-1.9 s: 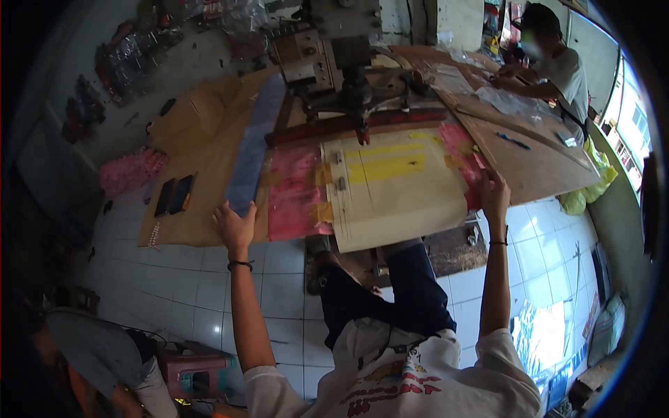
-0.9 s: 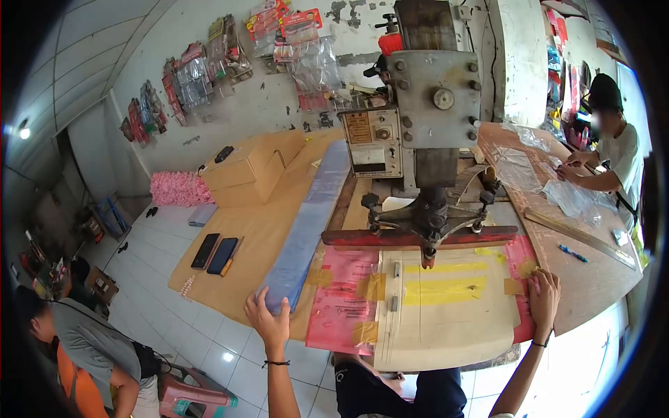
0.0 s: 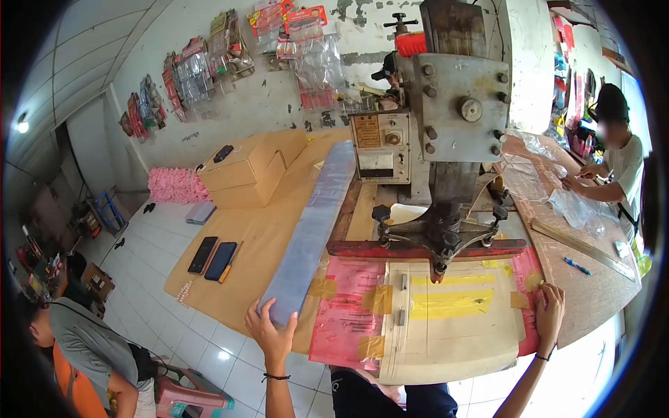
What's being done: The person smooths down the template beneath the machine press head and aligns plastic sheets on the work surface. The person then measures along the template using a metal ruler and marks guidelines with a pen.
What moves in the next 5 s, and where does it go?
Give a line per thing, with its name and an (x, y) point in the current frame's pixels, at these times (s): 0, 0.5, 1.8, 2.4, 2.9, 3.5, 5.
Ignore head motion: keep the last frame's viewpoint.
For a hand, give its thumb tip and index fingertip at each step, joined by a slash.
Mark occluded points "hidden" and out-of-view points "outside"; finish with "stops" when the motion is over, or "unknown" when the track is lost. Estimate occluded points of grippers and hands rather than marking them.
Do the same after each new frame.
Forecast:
left hand: (294, 316)/(273, 301) (294, 315)/(270, 300) (291, 314)/(259, 304) (299, 313)/(264, 297) (299, 313)/(270, 295) (300, 315)/(273, 295) (342, 269)/(341, 263)

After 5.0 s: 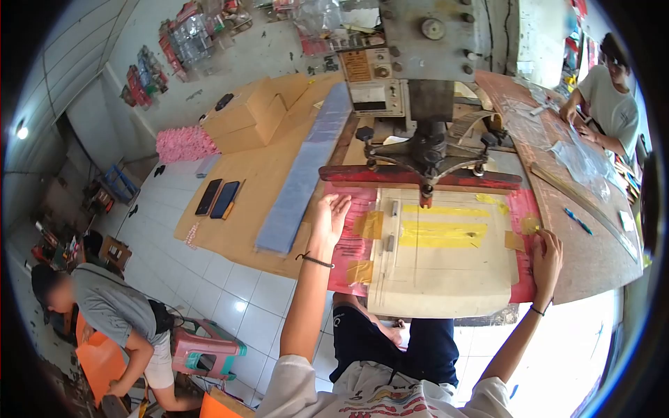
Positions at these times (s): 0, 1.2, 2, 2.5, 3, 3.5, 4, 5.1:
long clear plastic sheet: hidden hidden hidden (305, 174) (300, 175) (302, 154) (302, 177) (285, 161)
left hand: (334, 196)/(335, 192) (288, 215)/(277, 216) (297, 234)/(277, 220) (291, 234)/(277, 223) (288, 229)/(288, 223) (261, 178)/(261, 181) (297, 245)/(297, 239) (322, 179)/(318, 161)
right hand: (540, 239)/(542, 233) (540, 241)/(541, 236) (539, 237)/(541, 233) (537, 245)/(534, 237) (318, 260)/(317, 253) (312, 234)/(314, 234) (294, 175)/(294, 175) (266, 128)/(259, 132)

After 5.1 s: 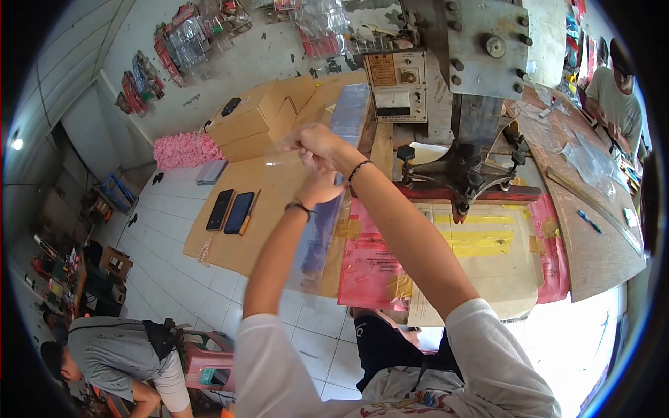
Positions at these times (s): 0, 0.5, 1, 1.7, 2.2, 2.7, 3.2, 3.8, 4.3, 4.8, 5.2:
long clear plastic sheet: (311, 172) hidden hidden (459, 237) (482, 322) (467, 277) (454, 258) (443, 238) stops

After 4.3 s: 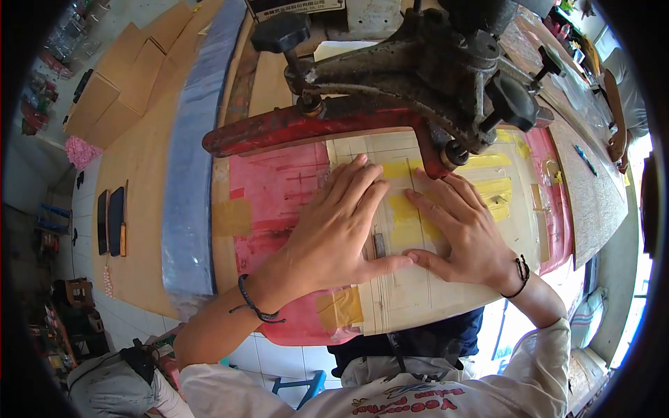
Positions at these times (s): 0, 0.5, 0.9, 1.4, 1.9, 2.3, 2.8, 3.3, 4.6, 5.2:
long clear plastic sheet: (397, 219) (396, 220) (396, 217) (396, 220) (396, 218) (399, 219) (402, 217) (401, 219) (423, 230) (419, 219)
left hand: (396, 256)/(382, 178) (396, 259)/(380, 171) (396, 259)/(380, 172) (393, 262)/(380, 179) (385, 250)/(372, 170) (382, 261)/(381, 176) (379, 258)/(383, 180) (384, 256)/(390, 193) (392, 258)/(393, 185) (401, 259)/(392, 176)

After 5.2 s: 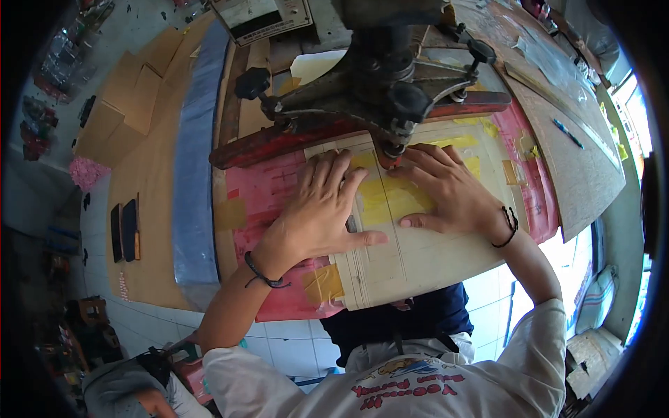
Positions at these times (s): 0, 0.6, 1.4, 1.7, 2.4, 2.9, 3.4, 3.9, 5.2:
long clear plastic sheet: (385, 201) (376, 201) (374, 196) (377, 197) (378, 195) (379, 195) (379, 195) (376, 199) (141, 295)
left hand: (374, 238)/(359, 166) (375, 233)/(357, 169) (378, 234)/(357, 169) (376, 235)/(357, 169) (376, 234)/(357, 169) (374, 233)/(359, 169) (376, 234)/(359, 169) (377, 235)/(359, 169) (220, 381)/(202, 331)
right hand: (406, 221)/(398, 172) (402, 214)/(396, 173) (405, 193)/(398, 173) (406, 193)/(399, 174) (406, 195)/(395, 168) (406, 195)/(399, 170) (406, 196)/(398, 170) (405, 211)/(393, 179) (85, 258)/(59, 224)

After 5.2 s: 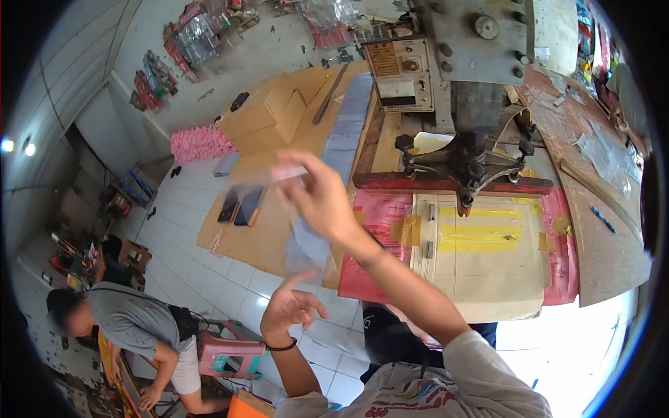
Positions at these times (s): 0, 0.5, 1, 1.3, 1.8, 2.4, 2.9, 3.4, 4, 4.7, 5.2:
long clear plastic sheet: (298, 225) (316, 200) (320, 180) (333, 165) (328, 176) stops
long metal ruler: (329, 94) (329, 94) (329, 94) (329, 94) (331, 88) (319, 87) (290, 65) (199, 125) (472, 345) (478, 300) (468, 297)
left hand: (305, 309)/(311, 273) (315, 166)/(304, 155) (334, 146)/(311, 134) (362, 139)/(358, 129) (327, 113)/(319, 113) (318, 100)/(317, 108) (280, 113)/(291, 125) (221, 267)/(241, 256) (423, 295)/(433, 300) (453, 308)/(461, 279) (463, 372)/(453, 369)
right hand: (287, 182)/(281, 156) (339, 214)/(334, 201) (401, 258)/(397, 251) (403, 258)/(395, 250) (401, 255)/(396, 249) (401, 254)/(398, 248) (403, 261)/(399, 254) (549, 222)/(481, 206) (513, 395)/(520, 384) (472, 339)/(486, 307) (463, 328)/(478, 294)

